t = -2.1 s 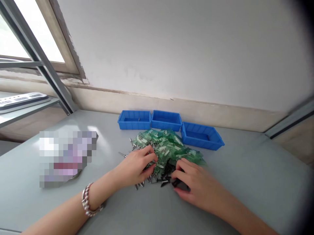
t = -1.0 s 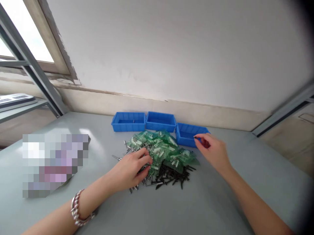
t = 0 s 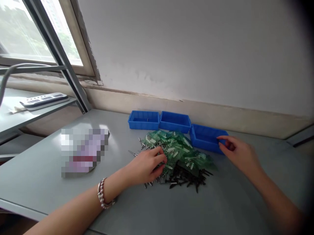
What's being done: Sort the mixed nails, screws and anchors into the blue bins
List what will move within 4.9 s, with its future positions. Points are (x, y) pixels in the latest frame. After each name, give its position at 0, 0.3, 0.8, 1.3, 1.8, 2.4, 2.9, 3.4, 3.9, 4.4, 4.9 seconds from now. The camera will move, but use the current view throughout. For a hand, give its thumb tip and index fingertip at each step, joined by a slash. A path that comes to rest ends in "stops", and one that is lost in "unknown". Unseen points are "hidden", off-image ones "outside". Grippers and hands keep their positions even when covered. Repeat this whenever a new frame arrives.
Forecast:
silver nail: hidden hidden (170, 184) (169, 184) (172, 175) (154, 139) (136, 115) hidden hidden hidden hidden
small green bag of anchors: hidden hidden hidden hidden (171, 164) (171, 164) (171, 164) (171, 164) (180, 167) stops
left hand: (162, 166)/(165, 165) (163, 165)/(166, 165) (163, 165)/(166, 165) (164, 165)/(166, 165) (168, 178)/(167, 173) (152, 141)/(152, 144) (137, 115)/(133, 117) (166, 151)/(168, 150) (180, 169)/(179, 158) (179, 166)/(173, 168) (172, 169)/(175, 155)
right hand: (219, 141)/(217, 140) (195, 163)/(190, 162) (181, 188)/(178, 189) (181, 184)/(178, 189) (182, 177)/(177, 180) (186, 170)/(178, 160) (189, 166)/(183, 162) (193, 170)/(189, 165) (187, 162)/(183, 164) (183, 169)/(181, 168) (198, 171)/(186, 174)

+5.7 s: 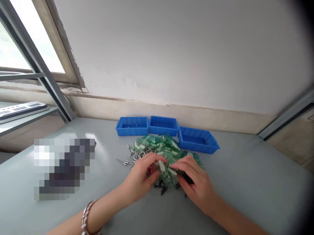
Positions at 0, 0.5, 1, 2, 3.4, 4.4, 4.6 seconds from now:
small green bag of anchors: (167, 173) (169, 118) (164, 126) stops
black screw: hidden hidden hidden (165, 191) (173, 173) (205, 140) hidden
left hand: (157, 171)/(165, 166) (148, 154)/(149, 148) (112, 137)/(105, 133) (151, 162)/(156, 162) (155, 173)/(158, 174) (148, 167)/(152, 170) (139, 177)/(144, 181)
right hand: (181, 172)/(172, 171) (173, 122)/(172, 123) (178, 142)/(177, 140) (173, 192)/(167, 190) (178, 173)/(173, 174) (206, 142)/(206, 143) (213, 140)/(213, 140)

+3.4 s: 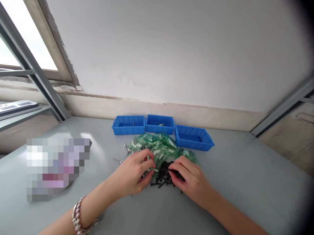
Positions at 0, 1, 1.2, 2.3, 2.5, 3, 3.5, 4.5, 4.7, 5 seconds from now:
black screw: (170, 170) (201, 137) hidden hidden hidden hidden hidden hidden hidden hidden
silver nail: hidden hidden (136, 172) (141, 164) (143, 161) (135, 138) hidden hidden hidden hidden
black screw: hidden hidden hidden hidden hidden hidden hidden (172, 170) (172, 169) (175, 162)
left hand: (152, 171)/(154, 171) (145, 165)/(149, 168) (135, 176)/(141, 179) (146, 167)/(144, 167) (144, 162)/(145, 164) (133, 141)/(135, 140) (131, 136)/(128, 121) (144, 158)/(150, 156) (144, 159)/(150, 159) (144, 159)/(150, 160)
right hand: (174, 170)/(169, 171) (202, 140)/(202, 140) (208, 137)/(208, 138) (201, 142)/(199, 142) (200, 143)/(198, 143) (199, 144)/(196, 143) (197, 146)/(194, 144) (176, 170)/(174, 174) (176, 169)/(174, 172) (177, 162)/(176, 166)

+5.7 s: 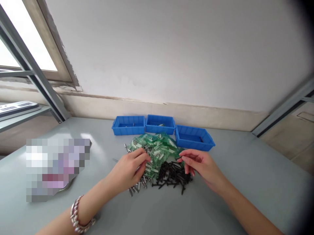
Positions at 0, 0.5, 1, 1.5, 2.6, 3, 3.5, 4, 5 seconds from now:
black screw: (179, 157) (181, 155) (186, 149) hidden hidden hidden hidden hidden hidden
small green bag of anchors: hidden hidden hidden (154, 166) (154, 166) (154, 166) (160, 171) (163, 174) (164, 171)
left hand: (144, 162)/(150, 163) (144, 161)/(150, 164) (144, 161)/(150, 164) (144, 162)/(150, 164) (151, 167)/(147, 154) (150, 168)/(152, 154) (161, 175)/(157, 172) (164, 181)/(163, 165) (162, 176)/(159, 180)
right hand: (182, 157)/(179, 157) (185, 155)/(183, 155) (189, 150)/(188, 149) (195, 145)/(195, 135) (193, 148)/(192, 139) (191, 149)/(189, 141) (169, 177)/(170, 176) (169, 184)/(176, 188) (167, 180)/(168, 183)

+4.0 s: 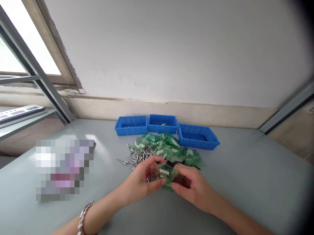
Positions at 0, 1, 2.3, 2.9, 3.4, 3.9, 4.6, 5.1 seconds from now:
small green bag of anchors: (166, 174) (167, 171) (169, 137) (167, 125) (169, 126) stops
left hand: (167, 181)/(166, 165) (165, 176)/(162, 180) (149, 159)/(152, 158) (150, 166)/(156, 165) (149, 167)/(153, 166) (153, 185)/(153, 182) (150, 183)/(154, 181) (152, 175)/(157, 177)
right hand: (173, 184)/(180, 187) (170, 180)/(172, 182) (173, 135)/(172, 138) (168, 123)/(166, 123) (177, 159)/(173, 153) (165, 184)/(160, 184) (165, 182)/(161, 186) (165, 180)/(160, 180)

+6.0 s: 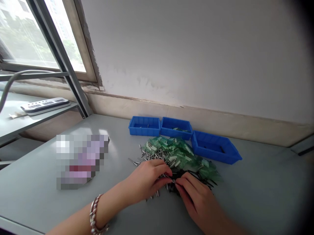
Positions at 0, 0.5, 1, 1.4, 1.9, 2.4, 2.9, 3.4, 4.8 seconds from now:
silver nail: (172, 181) (146, 128) hidden hidden hidden hidden hidden hidden hidden
black screw: hidden hidden hidden hidden hidden (179, 186) (180, 181) (175, 184) (175, 180)
left hand: (171, 180)/(172, 178) (144, 132)/(143, 134) (137, 123)/(134, 124) (153, 145)/(156, 143) (159, 163)/(163, 162) (158, 163)/(162, 163) (165, 176)/(168, 176) (172, 186)/(174, 186) (170, 179)/(171, 181)
right hand: (182, 184)/(175, 188) (182, 185)/(173, 179) (184, 186)/(173, 181) (180, 192)/(173, 185) (183, 189)/(176, 191) (183, 186)/(178, 187) (181, 182)/(180, 180) (179, 189)/(175, 185) (182, 184)/(178, 183)

